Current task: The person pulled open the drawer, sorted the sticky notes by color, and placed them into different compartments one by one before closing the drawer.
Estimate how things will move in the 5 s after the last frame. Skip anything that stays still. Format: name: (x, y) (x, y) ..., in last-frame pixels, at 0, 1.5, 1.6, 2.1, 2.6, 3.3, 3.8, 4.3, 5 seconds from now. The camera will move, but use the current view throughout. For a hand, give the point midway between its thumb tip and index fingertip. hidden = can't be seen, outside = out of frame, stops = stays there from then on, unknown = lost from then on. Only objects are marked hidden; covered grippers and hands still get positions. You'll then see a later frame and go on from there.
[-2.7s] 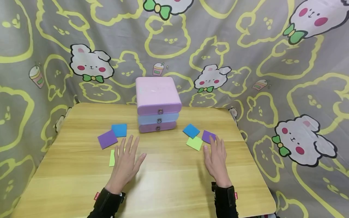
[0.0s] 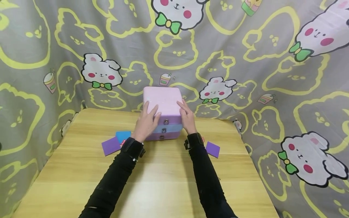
lilac plastic drawer: (166, 121) (164, 120) (164, 120) (163, 120) (161, 120) (158, 120) (156, 120) (154, 120) (159, 123)
left hand: (158, 109) (157, 107) (156, 106) (155, 106) (154, 106) (152, 105) (150, 105) (151, 105) (157, 107)
right hand: (179, 104) (180, 106) (180, 105) (180, 106) (180, 108) (177, 109) (175, 111) (174, 112) (179, 98)

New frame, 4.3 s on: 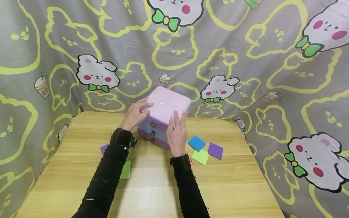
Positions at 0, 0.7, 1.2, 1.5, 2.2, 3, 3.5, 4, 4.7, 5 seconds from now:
lilac plastic drawer: (154, 123) (159, 125) (160, 127) (161, 127) (160, 128) (156, 129) (154, 130) (152, 132) stops
left hand: (150, 108) (156, 110) (156, 109) (156, 109) (154, 115) (152, 120) (149, 123) (146, 125) (145, 126) (142, 123)
right hand: (175, 114) (180, 99) (175, 94) stops

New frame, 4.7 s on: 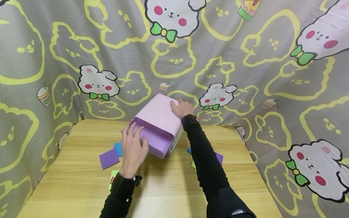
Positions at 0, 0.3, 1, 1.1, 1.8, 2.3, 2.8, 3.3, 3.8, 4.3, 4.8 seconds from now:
purple sticky note pad: (109, 159) (109, 159) (109, 159) (109, 159) (111, 158) (112, 157) (111, 158) (108, 153) (105, 140) (105, 133) (119, 124)
left hand: (143, 133) (140, 130) (113, 129) (110, 132) (106, 155) (107, 159) (104, 159) (102, 152) (95, 142) (94, 134) (109, 124)

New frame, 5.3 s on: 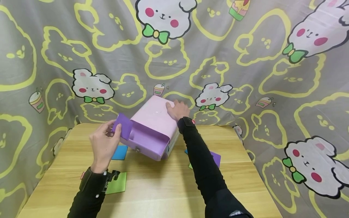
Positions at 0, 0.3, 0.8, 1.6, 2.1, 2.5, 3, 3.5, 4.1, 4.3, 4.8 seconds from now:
purple sticky note pad: (123, 126) (124, 125) (128, 125) (132, 129) (135, 133) (138, 134) (140, 135) (144, 138) stops
left hand: (116, 123) (118, 121) (123, 120) (127, 126) (129, 130) (130, 132) (130, 128) (132, 127) (138, 126) (139, 124) (141, 123)

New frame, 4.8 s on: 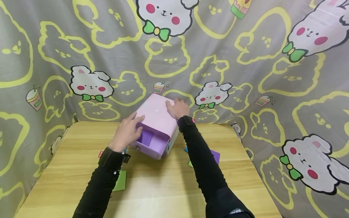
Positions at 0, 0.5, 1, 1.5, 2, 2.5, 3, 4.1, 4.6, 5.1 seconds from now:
right hand: (171, 99) (171, 100) (171, 99) (171, 100) (188, 106) (203, 121) (210, 140) (215, 160) (220, 158) (226, 149)

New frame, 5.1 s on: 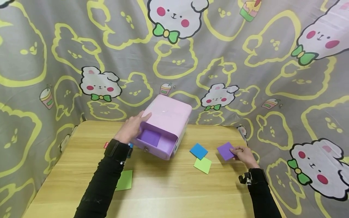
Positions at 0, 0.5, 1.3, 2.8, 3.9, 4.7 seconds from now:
purple sticky note pad: (227, 151) (223, 138) (206, 119) (163, 134) (160, 142) (157, 142)
right hand: (232, 151) (230, 137) (213, 117) (166, 130) (161, 144) (160, 141)

